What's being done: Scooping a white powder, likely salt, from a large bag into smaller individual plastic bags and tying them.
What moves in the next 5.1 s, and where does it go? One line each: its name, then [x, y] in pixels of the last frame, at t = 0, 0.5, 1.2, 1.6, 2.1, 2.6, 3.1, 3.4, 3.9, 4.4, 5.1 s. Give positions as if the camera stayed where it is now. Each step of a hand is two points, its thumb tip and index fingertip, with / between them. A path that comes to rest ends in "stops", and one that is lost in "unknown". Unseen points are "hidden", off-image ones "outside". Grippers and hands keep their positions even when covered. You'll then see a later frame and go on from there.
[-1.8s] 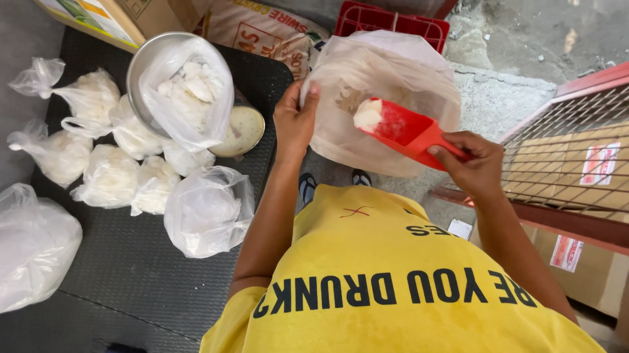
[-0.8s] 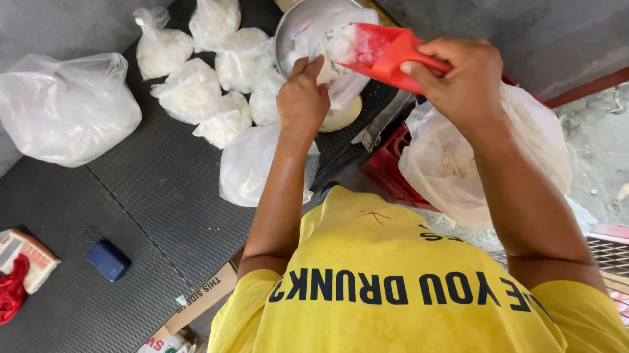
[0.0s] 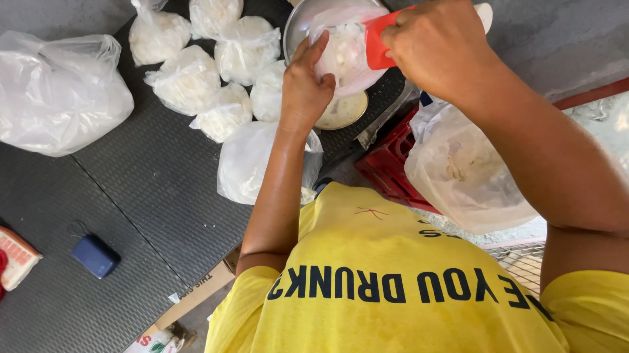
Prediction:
red plastic scoop: [383, 41] [387, 42] outside [563, 216] [565, 181] [565, 181] [565, 181] [565, 181] [565, 181] [485, 177] [507, 201]
large translucent plastic supply bag of white powder: [472, 167] [472, 167] [472, 167] [500, 169] [495, 160] [474, 146] [491, 158] [494, 158] [486, 170] [507, 185] [489, 172]
left hand: [326, 78]/[322, 31] [326, 74]/[326, 30] [487, 115]/[501, 97] [488, 133]/[547, 110] [457, 167]/[441, 95] [386, 115]/[385, 108] [421, 112]/[427, 108] [423, 133]/[431, 122] [479, 154]/[501, 141] [536, 139]/[588, 127] [437, 168]/[442, 146]
right hand: [394, 57]/[408, 50] [398, 60]/[416, 49] [617, 182]/outside [513, 220]/[521, 206] [519, 183]/[586, 171] [540, 158]/[547, 146] [594, 178]/[602, 167] [621, 165]/[612, 165] [521, 200]/[526, 195] [442, 181]/[455, 171] [467, 215]/[491, 204]

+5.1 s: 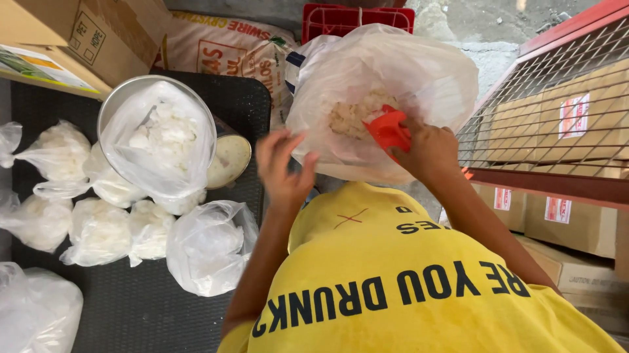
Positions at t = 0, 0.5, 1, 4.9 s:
red plastic scoop: [389, 130] [374, 119] [368, 109] hidden
large translucent plastic supply bag of white powder: [378, 103] [390, 104] [391, 109] [333, 135]
left hand: [316, 151]/[301, 133] [339, 49]/[347, 38] [352, 59]/[366, 44] [157, 166]/[110, 145]
right hand: [391, 151]/[402, 126] [379, 138]/[381, 131] [368, 125]/[375, 118] unknown

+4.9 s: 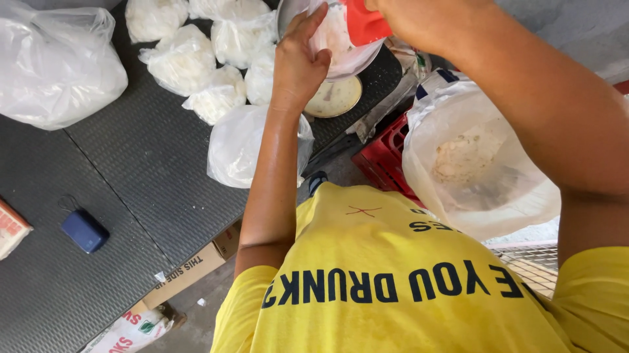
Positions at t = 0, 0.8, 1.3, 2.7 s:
red plastic scoop: hidden [369, 27] [419, 33] [457, 152]
large translucent plastic supply bag of white powder: [477, 162] [477, 162] [477, 162] [521, 165]
left hand: [323, 55]/[321, 5] [316, 57]/[312, 10] [328, 58]/[319, 17] [477, 136]/[458, 135]

